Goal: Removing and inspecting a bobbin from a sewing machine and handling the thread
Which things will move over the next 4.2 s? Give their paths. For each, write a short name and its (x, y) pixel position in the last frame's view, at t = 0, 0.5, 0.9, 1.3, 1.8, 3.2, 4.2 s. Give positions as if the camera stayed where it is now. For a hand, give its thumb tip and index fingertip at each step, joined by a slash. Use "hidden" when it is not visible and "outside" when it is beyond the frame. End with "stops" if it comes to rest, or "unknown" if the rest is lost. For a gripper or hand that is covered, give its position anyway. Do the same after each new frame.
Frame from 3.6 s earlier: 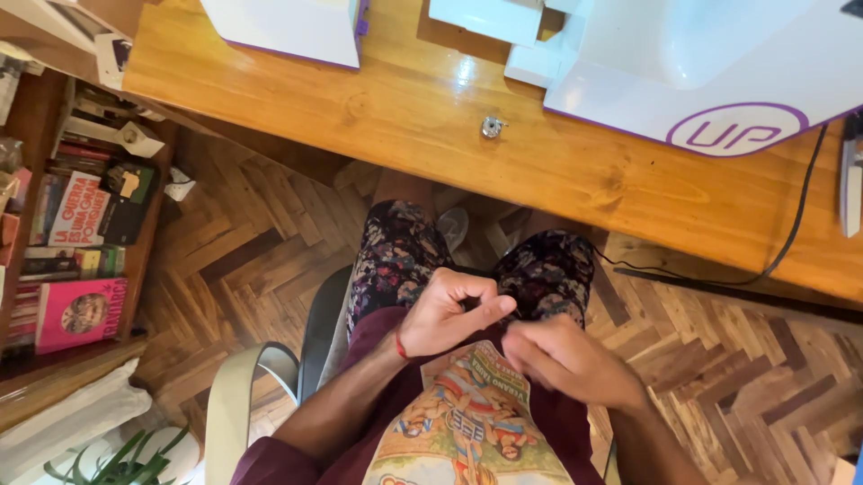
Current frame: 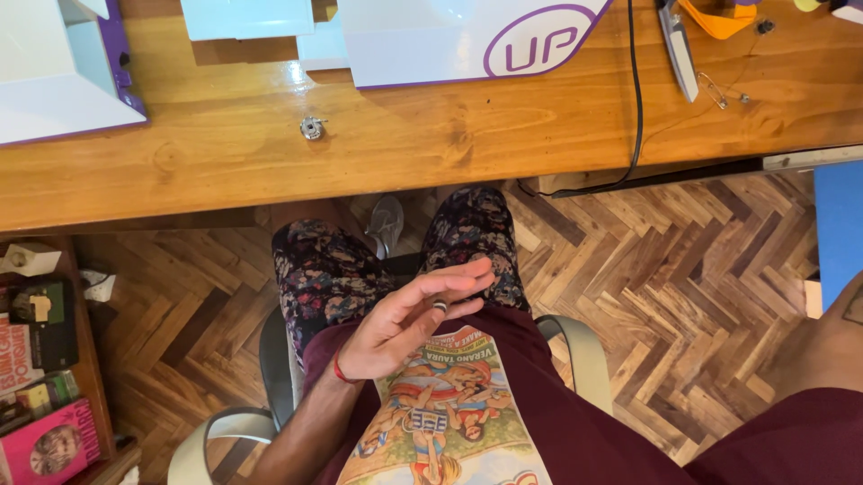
small metal bobbin: (440, 306) (437, 308) (418, 297) (393, 307) hidden (411, 319) (345, 323)
left hand: (441, 316)/(474, 286) (439, 316)/(470, 280) (433, 301)/(386, 240) (395, 334)/(401, 211) (433, 331)/(401, 266) (421, 337)/(407, 295) (364, 332)/(329, 323)

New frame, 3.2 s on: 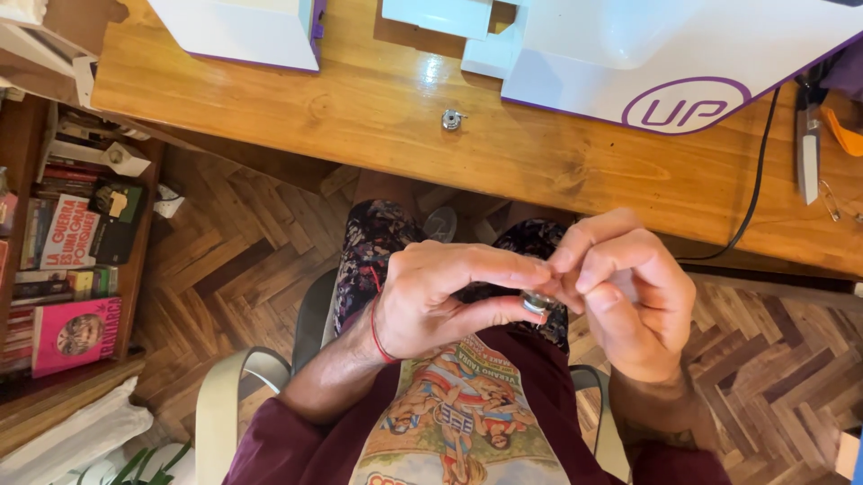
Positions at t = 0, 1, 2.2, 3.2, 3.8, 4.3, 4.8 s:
small metal bobbin: (537, 302) (498, 281) (541, 280) (550, 290) (526, 281) hidden hidden
left hand: (537, 321)/(543, 279) (507, 295)/(489, 274) (545, 302)/(534, 257) (529, 299)/(541, 272) (536, 276)/(549, 260) (502, 208)/(504, 252) (486, 228)/(472, 271)
right hand: (596, 290)/(579, 286) (551, 283)/(543, 283) (556, 273)/(578, 283) (584, 280)/(579, 283) (576, 254)/(577, 258) (546, 228)/(538, 227) (627, 196)/(617, 194)

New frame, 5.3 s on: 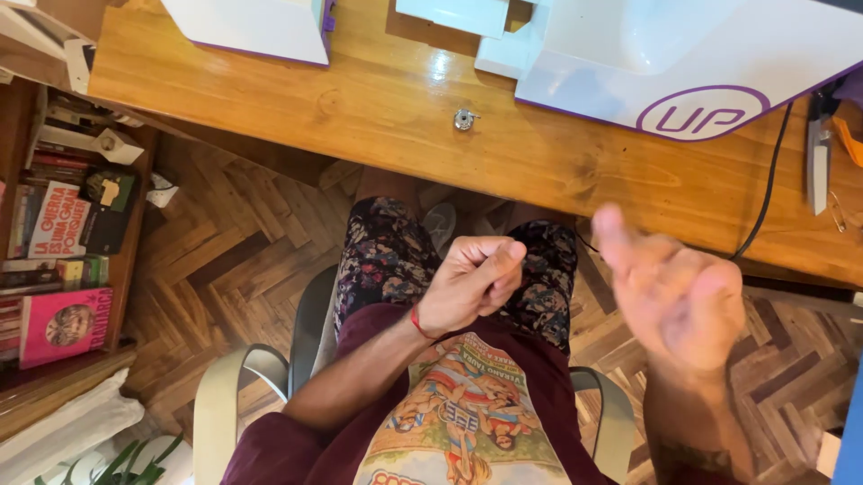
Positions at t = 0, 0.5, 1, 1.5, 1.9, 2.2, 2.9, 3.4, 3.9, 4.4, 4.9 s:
left hand: (515, 244)/(495, 287) (506, 228)/(510, 266) (510, 253)/(543, 254) (506, 241)/(550, 240) (503, 239)/(517, 268) (497, 236)/(488, 282) (486, 249)/(471, 292) (525, 287)/(502, 327) (541, 320)/(501, 349) (529, 315)/(489, 345) (524, 293)/(487, 327)
right hand: (688, 271)/(628, 305) (589, 245)/(597, 301) (683, 221)/(657, 270) (716, 213)/(675, 255) (545, 255)/(542, 238) (622, 279)/(651, 328) (554, 321)/(591, 351) (528, 292)/(528, 285) (685, 268)/(602, 259) (654, 325)/(586, 329) (554, 330)/(581, 368)

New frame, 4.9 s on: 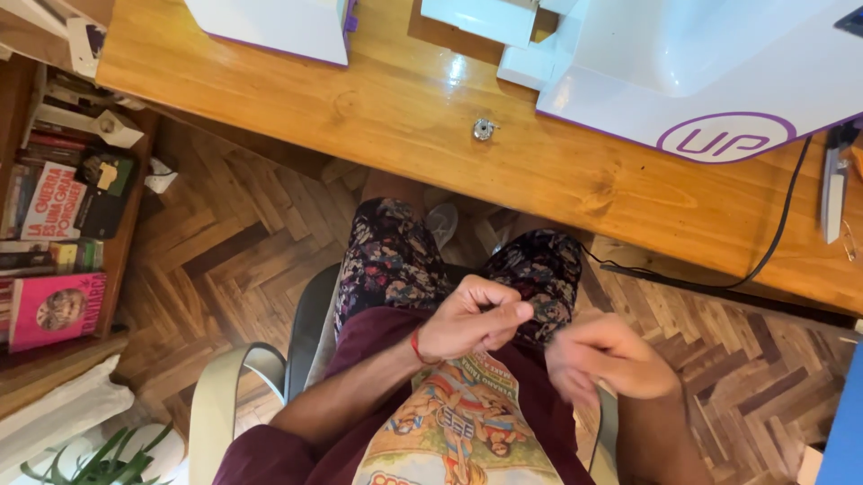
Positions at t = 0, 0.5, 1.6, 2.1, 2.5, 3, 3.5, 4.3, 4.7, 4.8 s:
dark sewing thread: hidden hidden hidden hidden hidden hidden (560, 276) (551, 264) (547, 258) (567, 246)
left hand: (532, 312)/(494, 344) (536, 319)/(495, 351) (528, 284)/(499, 334) (538, 307)/(502, 349) (520, 281)/(484, 321) (511, 270)/(490, 318) (507, 265)/(502, 304) (516, 279)/(503, 338) (548, 324)/(525, 370) (553, 335)/(528, 378)
right hand: (562, 351)/(587, 390) (552, 331)/(574, 375) (528, 309)/(537, 329) (615, 295)/(536, 270) (638, 339)/(630, 385) (521, 308)/(534, 326) (670, 307)/(560, 236) (609, 287)/(572, 308) (620, 287)/(546, 221) (638, 275)/(568, 211)

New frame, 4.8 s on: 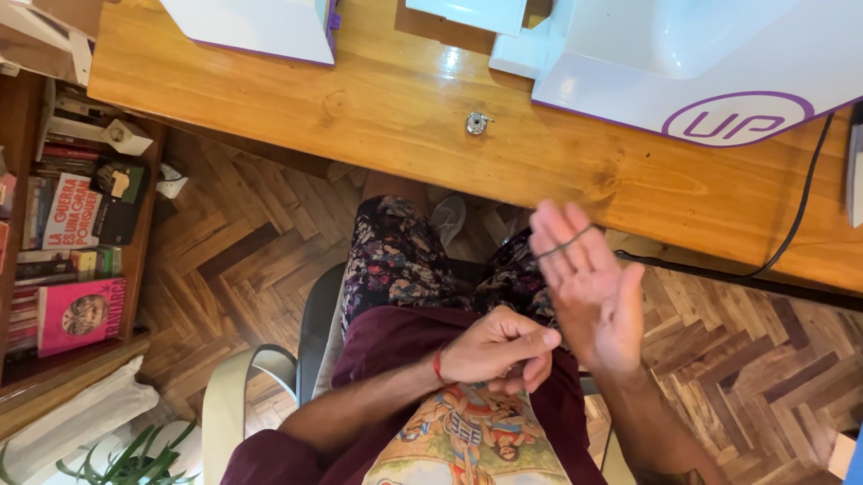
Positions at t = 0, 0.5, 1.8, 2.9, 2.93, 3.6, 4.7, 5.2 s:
dark sewing thread: (566, 244) hidden hidden (536, 301) (533, 301) (572, 304) (570, 395) (562, 358)
left hand: (555, 336)/(529, 380) (538, 344)/(505, 377) (540, 374)/(499, 394) (543, 407)/(496, 415) (543, 407)/(496, 416) (523, 374)/(476, 390) (529, 372)/(470, 370) (525, 347)/(485, 356)
right hand: (640, 274)/(568, 207) (541, 350)/(579, 382) (541, 358)/(572, 392) (549, 347)/(506, 298) (543, 352)/(499, 302) (635, 339)/(551, 296) (587, 375)/(597, 414) (532, 358)/(567, 381)

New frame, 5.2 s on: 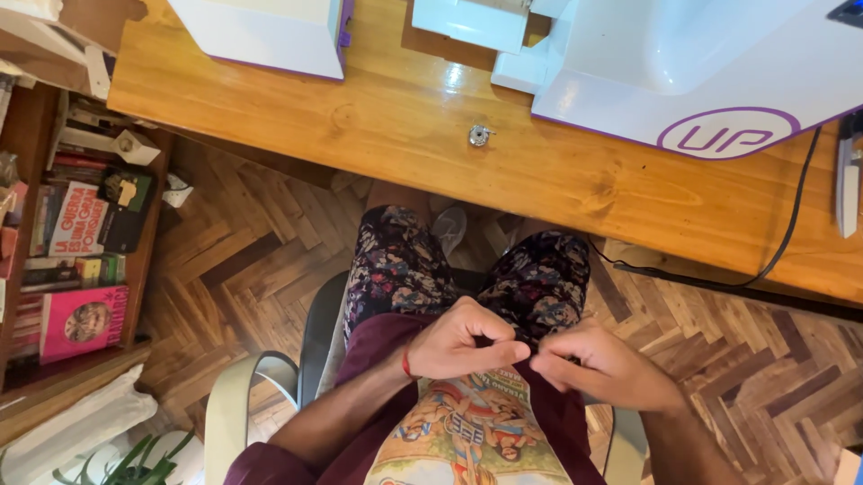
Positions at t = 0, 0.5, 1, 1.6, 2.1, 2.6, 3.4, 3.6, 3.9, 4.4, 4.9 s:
dark sewing thread: (565, 364) (557, 329) (550, 295) (555, 295) hidden hidden (540, 298) (559, 310) (557, 299) (565, 348) (572, 298)
left hand: (528, 353)/(489, 363) (530, 345)/(487, 368) (534, 356)/(492, 378) (500, 323)/(484, 372) (505, 326)/(476, 366) (519, 330)/(478, 359) (537, 373)/(496, 381) (522, 347)/(505, 370) (532, 373)/(502, 386) (522, 362)/(484, 379) (493, 270)/(511, 324)
right hand: (535, 365)/(570, 388) (532, 345)/(536, 347) (626, 355)/(517, 288) (601, 367)/(524, 280) (608, 396)/(545, 379) (514, 397)/(559, 396) (611, 351)/(529, 266) (612, 370)/(531, 291) (571, 372)/(544, 273) (586, 315)/(586, 360) (541, 311)/(562, 355)

